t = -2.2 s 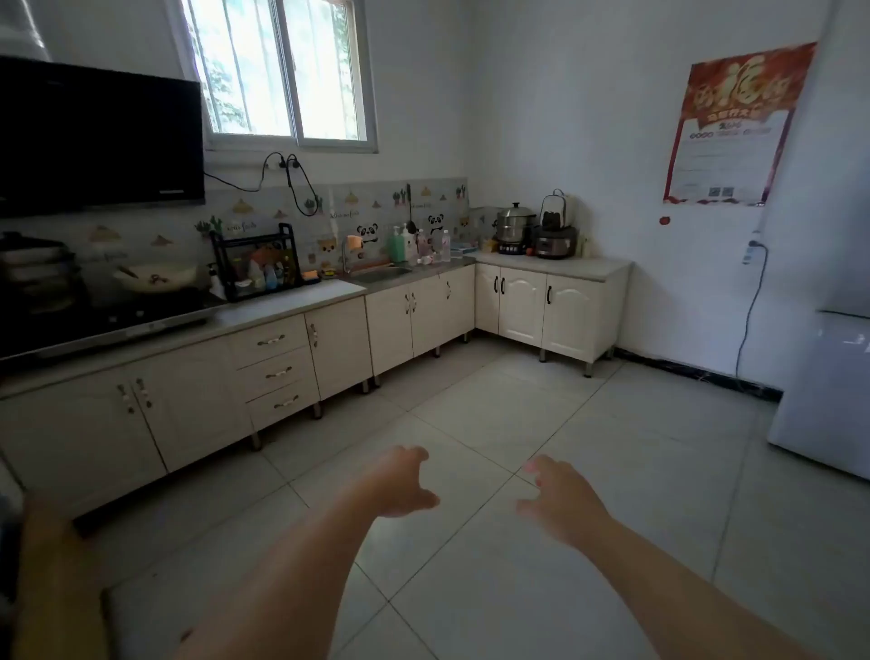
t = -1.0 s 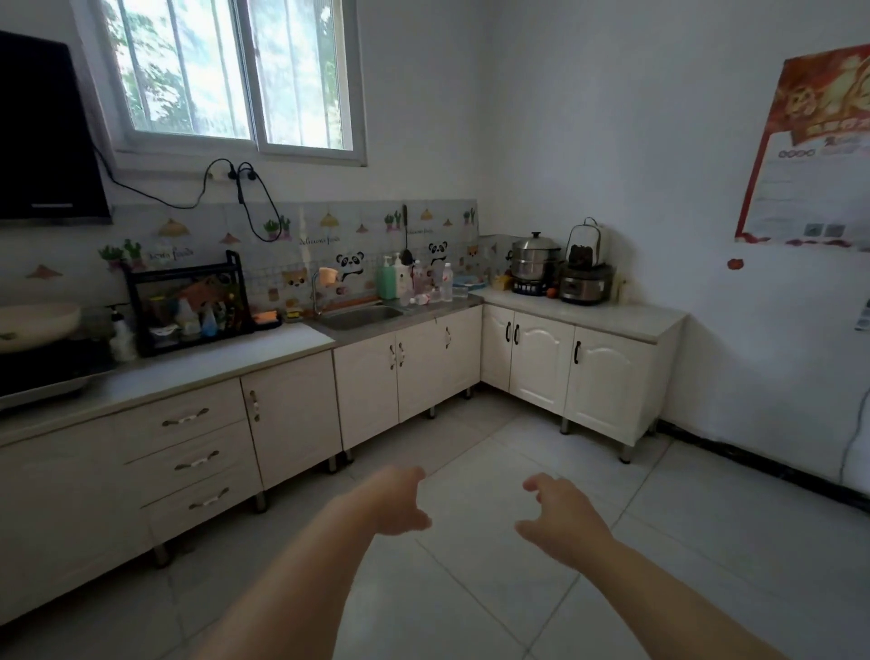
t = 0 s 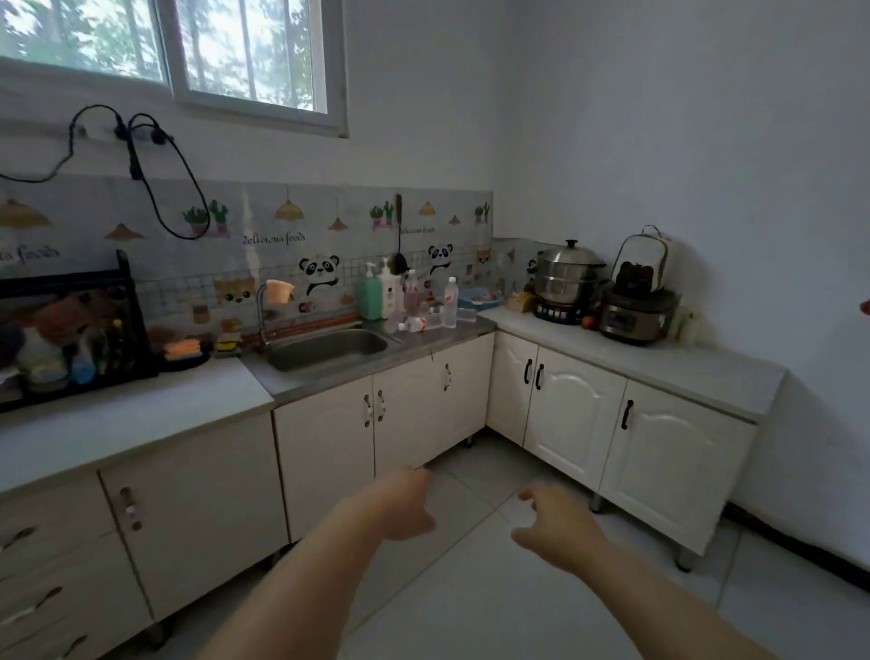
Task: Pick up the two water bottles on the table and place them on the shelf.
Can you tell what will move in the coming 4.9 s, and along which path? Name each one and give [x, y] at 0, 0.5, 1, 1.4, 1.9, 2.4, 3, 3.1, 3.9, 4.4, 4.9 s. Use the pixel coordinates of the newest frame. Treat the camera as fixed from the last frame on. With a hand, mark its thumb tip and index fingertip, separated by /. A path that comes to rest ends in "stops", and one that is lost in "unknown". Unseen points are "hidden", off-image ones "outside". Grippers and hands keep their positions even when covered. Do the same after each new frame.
left hand: [435, 516]/[424, 478] [441, 388]/[433, 370] [445, 338]/[440, 329] [435, 311]/[431, 309] [436, 304]/[431, 301] [435, 303]/[431, 303] [424, 313]/[422, 312] [424, 313]/[420, 312] [421, 311]/[408, 323] [419, 314]/[414, 333] [419, 309]/[411, 324]
right hand: [510, 527]/[518, 488] [485, 395]/[491, 383] [478, 341]/[483, 334] [461, 315]/[464, 312] [461, 302]/[464, 300] [465, 299]/[465, 300] [455, 306]/[456, 307] [453, 307]/[455, 308] [450, 312]/[451, 317] stops

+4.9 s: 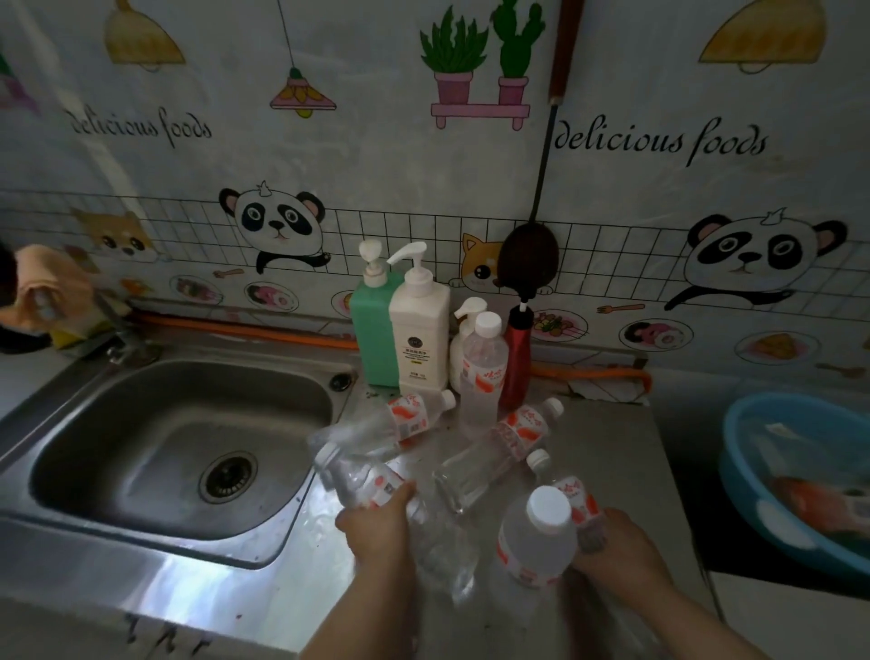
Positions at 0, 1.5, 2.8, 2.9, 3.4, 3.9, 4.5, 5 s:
clear water bottle with red label: [405, 514] outside outside outside outside outside outside outside
clear water bottle with red label: [585, 524] [21, 241] outside outside outside outside outside outside
left hand: [414, 479]/[360, 506] outside outside outside outside outside outside outside
right hand: [552, 547]/[576, 541] outside/[48, 206] outside outside outside outside outside outside

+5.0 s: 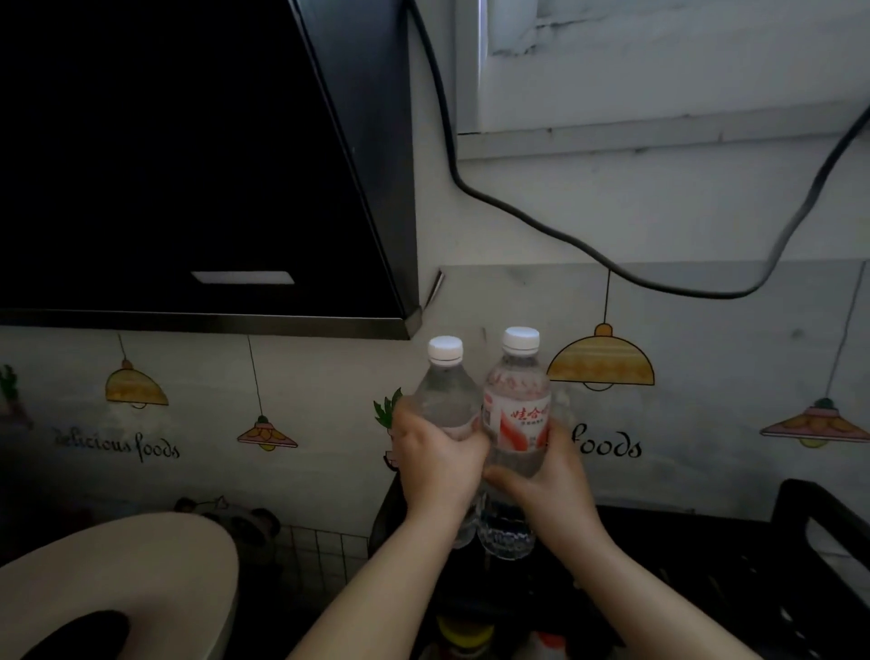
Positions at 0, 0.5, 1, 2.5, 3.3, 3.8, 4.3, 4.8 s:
left hand: [486, 426]/[423, 394] [474, 456]/[437, 434] [476, 454]/[417, 428] outside unknown
right hand: [475, 468]/[509, 417] [490, 498]/[511, 455] [485, 501]/[518, 448] outside unknown

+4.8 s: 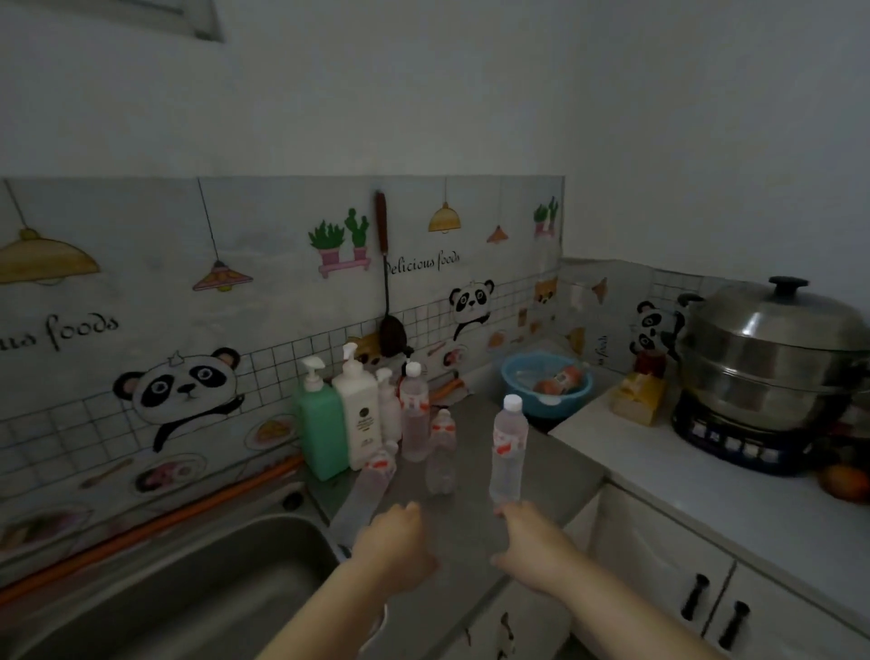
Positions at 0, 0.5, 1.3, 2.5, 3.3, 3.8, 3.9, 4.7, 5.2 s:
clear water bottle with red label: [364, 495] [364, 495] [364, 495] [378, 470] [330, 433] outside outside hidden hidden
clear water bottle with red label: [442, 452] [442, 452] [442, 452] [447, 445] [400, 414] [161, 526] [31, 605] hidden hidden
left hand: [439, 557]/[417, 518] [439, 501]/[415, 471] [390, 469]/[375, 450] [387, 460]/[366, 450] [359, 425]/[315, 411] [32, 604]/outside outside unknown
right hand: [489, 552]/[493, 504] [478, 489]/[472, 459] [429, 459]/[427, 439] [433, 449]/[455, 442] [377, 438]/[400, 406] [112, 618]/[140, 507] outside/[15, 570] unknown

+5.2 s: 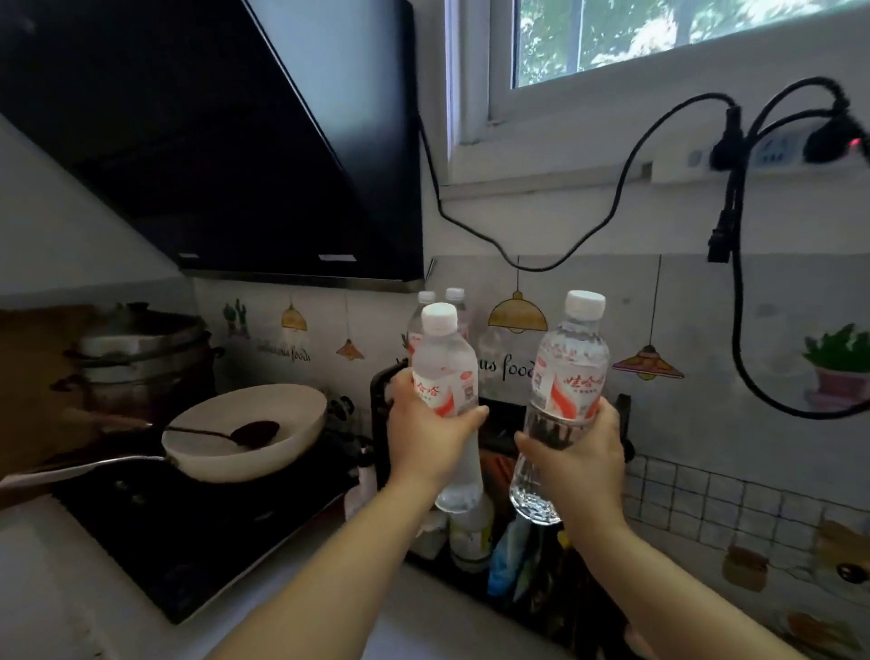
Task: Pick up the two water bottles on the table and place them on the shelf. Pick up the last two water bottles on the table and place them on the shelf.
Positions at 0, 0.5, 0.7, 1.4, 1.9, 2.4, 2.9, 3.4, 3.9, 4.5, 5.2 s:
clear water bottle with red label: [447, 406] [482, 354] [492, 359] [501, 357] [494, 358] [492, 358] [491, 358] [489, 356] [485, 354] [485, 354] hidden
clear water bottle with red label: [561, 406] [533, 355] [540, 361] [531, 361] [528, 364] [521, 360] [519, 359] [519, 359] [513, 359] [513, 359] hidden
left hand: [487, 408]/[433, 369] [502, 356]/[473, 328] [510, 362]/[483, 333] [510, 369]/[488, 347] [502, 377]/[482, 363] [490, 402]/[471, 364] [482, 407]/[471, 365] [482, 398]/[467, 358] [484, 408]/[479, 389] [499, 596]/[514, 558] unknown
right hand: [515, 434]/[572, 385] [500, 370]/[545, 343] [507, 376]/[550, 352] [502, 374]/[539, 352] [512, 401]/[536, 366] [505, 397]/[528, 364] [502, 395]/[526, 363] [501, 395]/[528, 364] [504, 412]/[520, 387] [556, 650]/[585, 614] unknown

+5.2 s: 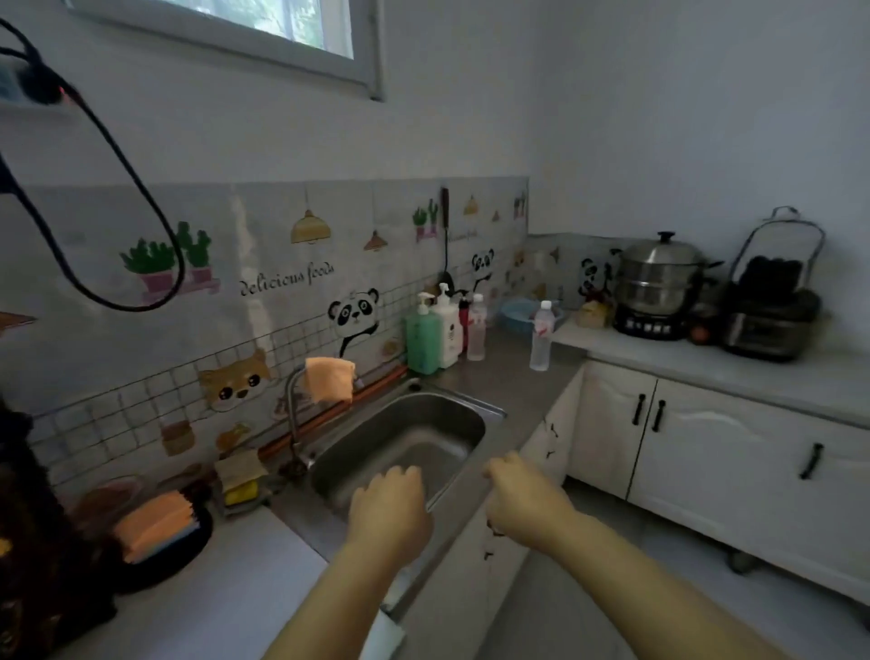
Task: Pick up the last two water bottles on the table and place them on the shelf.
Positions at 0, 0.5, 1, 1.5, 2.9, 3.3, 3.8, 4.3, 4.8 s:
clear water bottle with red label: [476, 328] [476, 328] [476, 328] [476, 328] [476, 328] [478, 321] [476, 309] [461, 337] [407, 430]
clear water bottle with red label: [542, 336] [542, 336] [542, 336] [542, 336] [517, 323] [511, 322] [506, 313] [486, 334] [437, 394]
left hand: [429, 503]/[419, 486] [561, 419]/[548, 406] [542, 358]/[533, 351] [524, 328]/[519, 324] [491, 319]/[468, 313] [491, 313]/[471, 307] [490, 301]/[477, 290] [475, 320]/[463, 311] [425, 396]/[401, 397]
right hand: [496, 497]/[485, 476] [607, 423]/[594, 410] [580, 363]/[572, 354] [566, 332]/[559, 326] [510, 317]/[517, 307] [503, 315]/[509, 306] [500, 308]/[499, 297] [483, 329]/[471, 312] [436, 391]/[415, 363]

